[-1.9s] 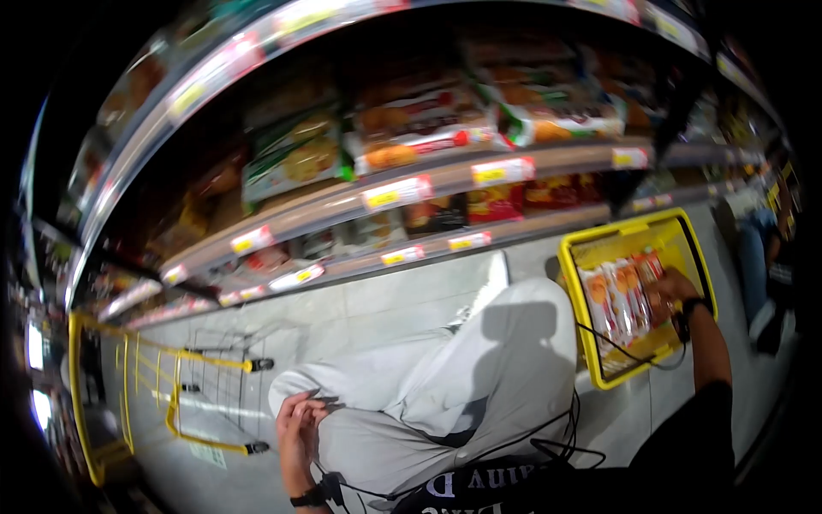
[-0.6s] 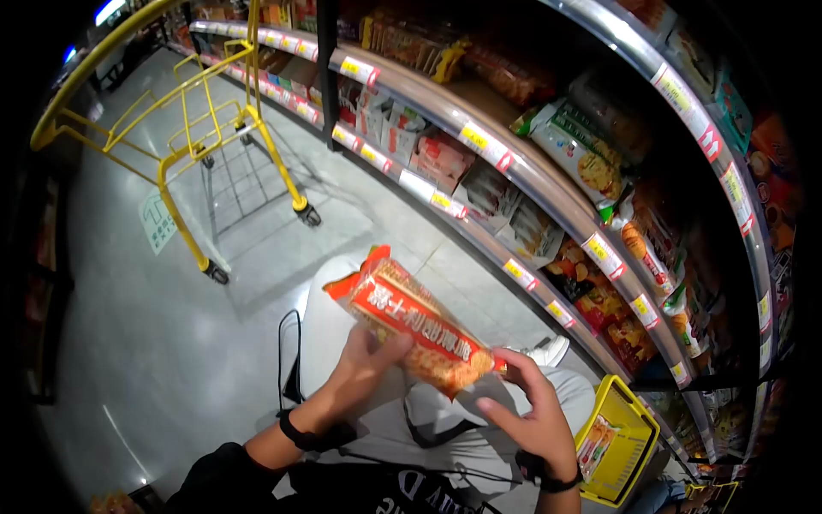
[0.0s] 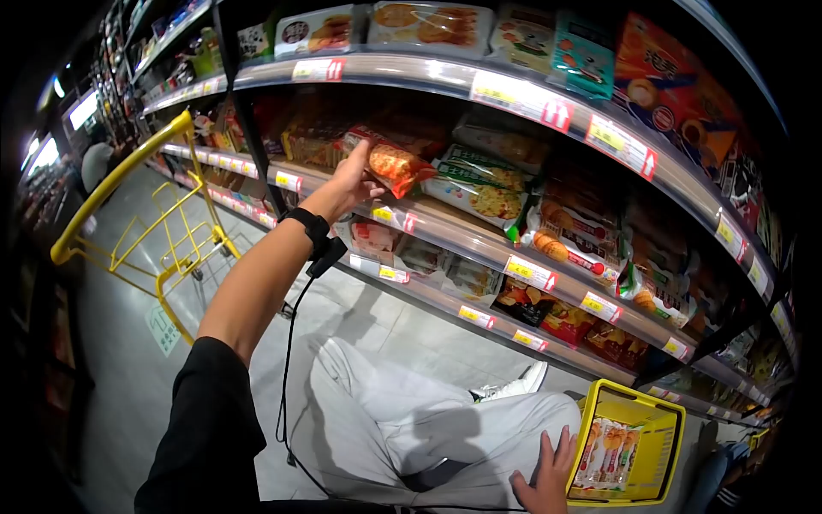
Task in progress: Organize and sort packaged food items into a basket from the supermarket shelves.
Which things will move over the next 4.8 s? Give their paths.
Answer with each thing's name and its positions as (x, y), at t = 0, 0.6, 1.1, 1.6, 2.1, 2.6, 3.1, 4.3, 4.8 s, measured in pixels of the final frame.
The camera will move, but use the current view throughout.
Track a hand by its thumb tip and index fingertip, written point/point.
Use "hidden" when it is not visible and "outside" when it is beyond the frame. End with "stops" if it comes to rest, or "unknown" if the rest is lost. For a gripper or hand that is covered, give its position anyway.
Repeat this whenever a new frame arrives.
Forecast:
white and red biscuit pack: (592, 452) (592, 452) (592, 452) (592, 452) (592, 452) (585, 454) (585, 448) (599, 451) (623, 434)
left hand: (373, 136)/(384, 154) (378, 143)/(387, 146) (371, 155)/(376, 162) (401, 183)/(385, 147) (393, 245)/(394, 204) (350, 382)/(358, 367) (351, 378)/(356, 365) (346, 374)/(347, 358) (346, 373)/(346, 367)
right hand: (517, 475)/(548, 435) (510, 479)/(522, 461) (513, 475)/(545, 433) (516, 474)/(543, 431) (606, 451)/(615, 439) (592, 431)/(597, 430) (584, 423)/(588, 419) (590, 432)/(595, 433) (625, 429)/(647, 423)

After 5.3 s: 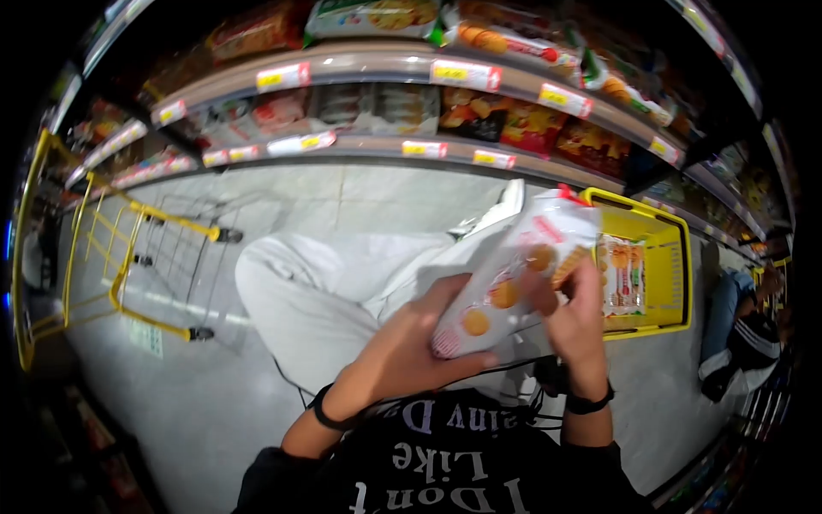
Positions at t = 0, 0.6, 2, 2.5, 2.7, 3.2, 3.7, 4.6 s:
white and red biscuit pack: (516, 276) (419, 292) (479, 177) outside outside outside outside outside
left hand: (487, 350)/(470, 278) (366, 268)/(432, 265) (301, 338)/(293, 273) (262, 309)/(270, 278) (260, 308)/(269, 279) (261, 300)/(273, 276) (259, 295)/(275, 274) (254, 292)/(270, 270)
right hand: (521, 276)/(539, 238) (435, 345)/(438, 279) (524, 192)/(511, 122) outside outside outside outside outside

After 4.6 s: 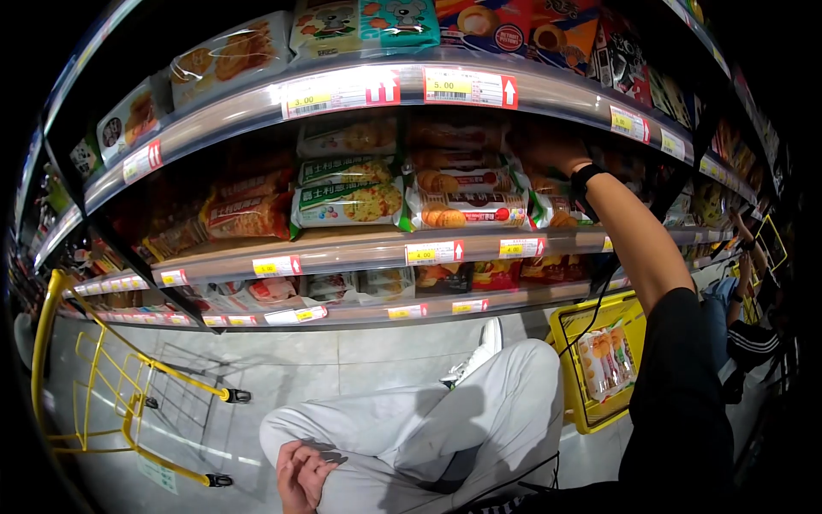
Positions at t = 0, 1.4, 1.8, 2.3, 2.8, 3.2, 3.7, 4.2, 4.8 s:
white and red biscuit pack: (604, 361) (604, 361) (604, 361) (594, 368) (605, 343) (565, 359) (365, 459) (378, 465) (475, 143)
left hand: (284, 458)/(294, 438) (282, 461)/(292, 441) (281, 458)/(290, 435) (281, 456)/(290, 432) (305, 461)/(311, 438) (415, 469)/(401, 426) (397, 484)/(388, 450) (401, 489)/(385, 450) (339, 464)/(338, 440)
right hand: (510, 132)/(516, 117) (517, 159)/(507, 132) (618, 317)/(623, 315) (581, 348)/(592, 346) (607, 335)/(620, 334) (555, 388)/(595, 348) (390, 484)/(371, 456) (420, 470)/(389, 435) (500, 165)/(501, 123)

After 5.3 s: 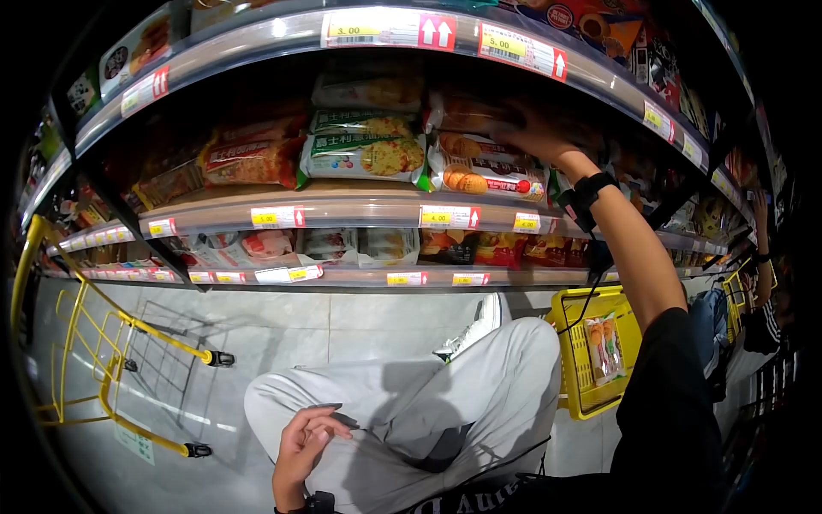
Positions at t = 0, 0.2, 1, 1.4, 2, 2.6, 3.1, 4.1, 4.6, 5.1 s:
white and red biscuit pack: (597, 351) (597, 351) (597, 351) (594, 342) (594, 344) (599, 342) (606, 344) (514, 350) (563, 205) (494, 153)
left hand: (328, 429)/(332, 407) (327, 429)/(332, 407) (306, 414)/(318, 394) (303, 413)/(318, 395) (306, 418)/(320, 399) (307, 415)/(321, 398) (309, 422)/(322, 406) (484, 411)/(469, 349) (516, 236)/(553, 180) (470, 163)/(447, 157)
right hand: (495, 129)/(502, 96) (528, 144)/(538, 116) (612, 323)/(611, 329) (586, 344)/(601, 339) (592, 347)/(601, 350) (594, 348)/(617, 330) (603, 327)/(627, 318) (488, 378)/(552, 303) (573, 387)/(598, 340) (626, 375)/(629, 357)

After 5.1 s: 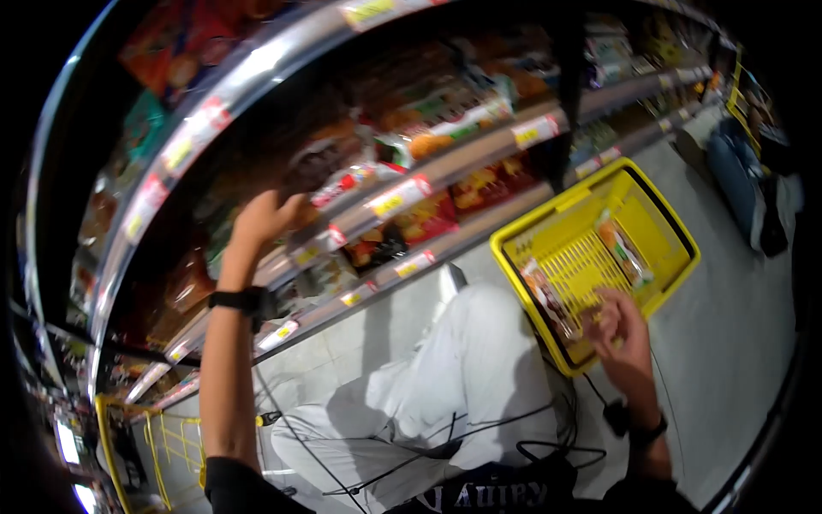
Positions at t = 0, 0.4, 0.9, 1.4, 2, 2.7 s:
white and red biscuit pack: (550, 299) (550, 299) (558, 291) (432, 204) (275, 129) (272, 140)
left hand: (300, 195)/(290, 199) (303, 366)/(281, 324) (322, 482)/(298, 460) (340, 469)/(311, 449) (334, 472)/(314, 457) (329, 470)/(312, 455)
right hand: (596, 316)/(597, 287) (553, 276)/(565, 266) (542, 295)/(549, 294) (468, 219)/(432, 170) (270, 130)/(266, 111) (362, 131)/(343, 100)

